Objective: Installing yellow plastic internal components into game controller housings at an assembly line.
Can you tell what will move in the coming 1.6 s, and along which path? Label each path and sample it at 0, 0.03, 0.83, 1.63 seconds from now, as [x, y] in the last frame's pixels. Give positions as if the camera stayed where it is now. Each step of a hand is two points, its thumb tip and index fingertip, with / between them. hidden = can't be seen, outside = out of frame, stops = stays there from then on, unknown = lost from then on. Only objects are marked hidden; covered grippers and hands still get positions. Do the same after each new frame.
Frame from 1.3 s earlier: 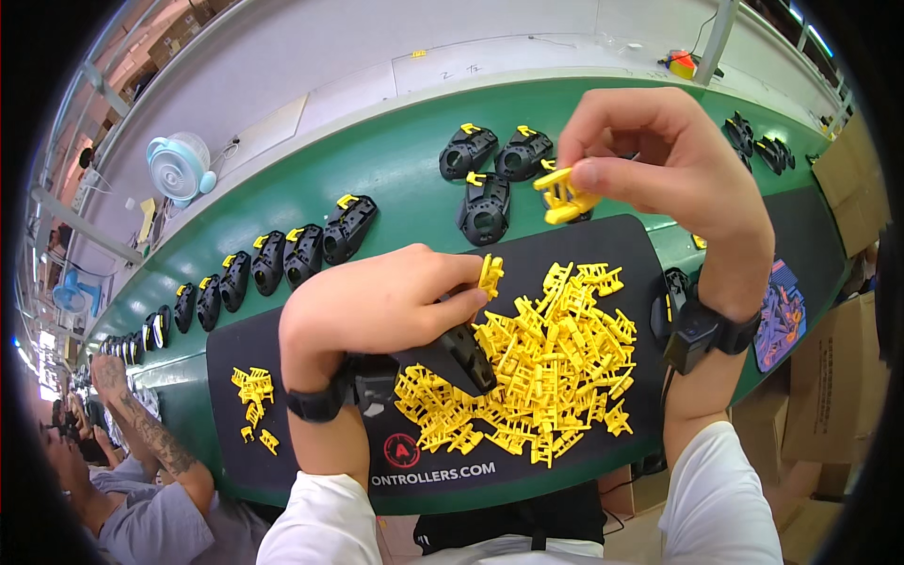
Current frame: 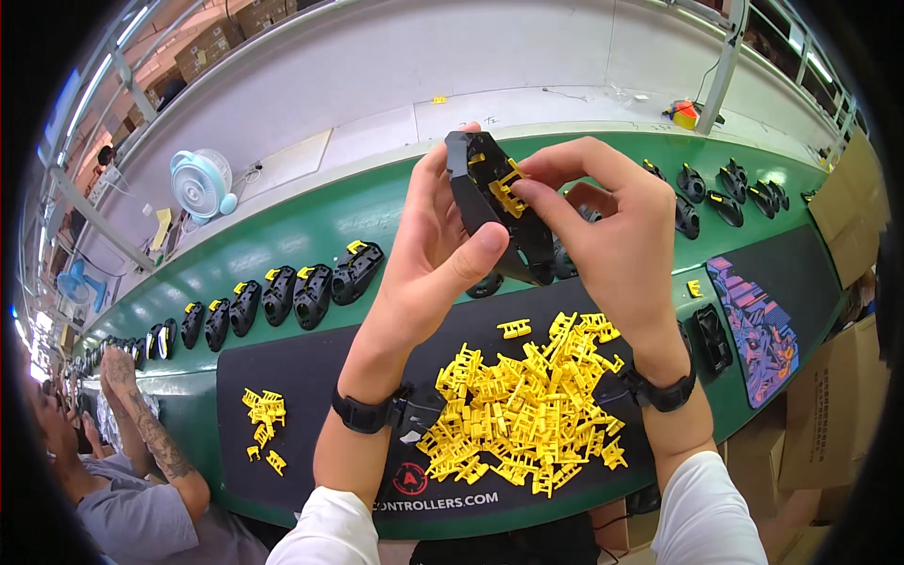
black plastic housing: [497, 205] [496, 206] [466, 213] [433, 210]
yellow plastic component: [508, 189] [507, 191] [485, 211] [455, 215]
left hand: [502, 227]/[467, 137] [504, 229]/[466, 137] [416, 166]/[478, 149] [376, 155]/[444, 155]
right hand: [527, 183]/[532, 169] [527, 183]/[533, 169] [492, 205]/[493, 180] [472, 282]/[467, 232]

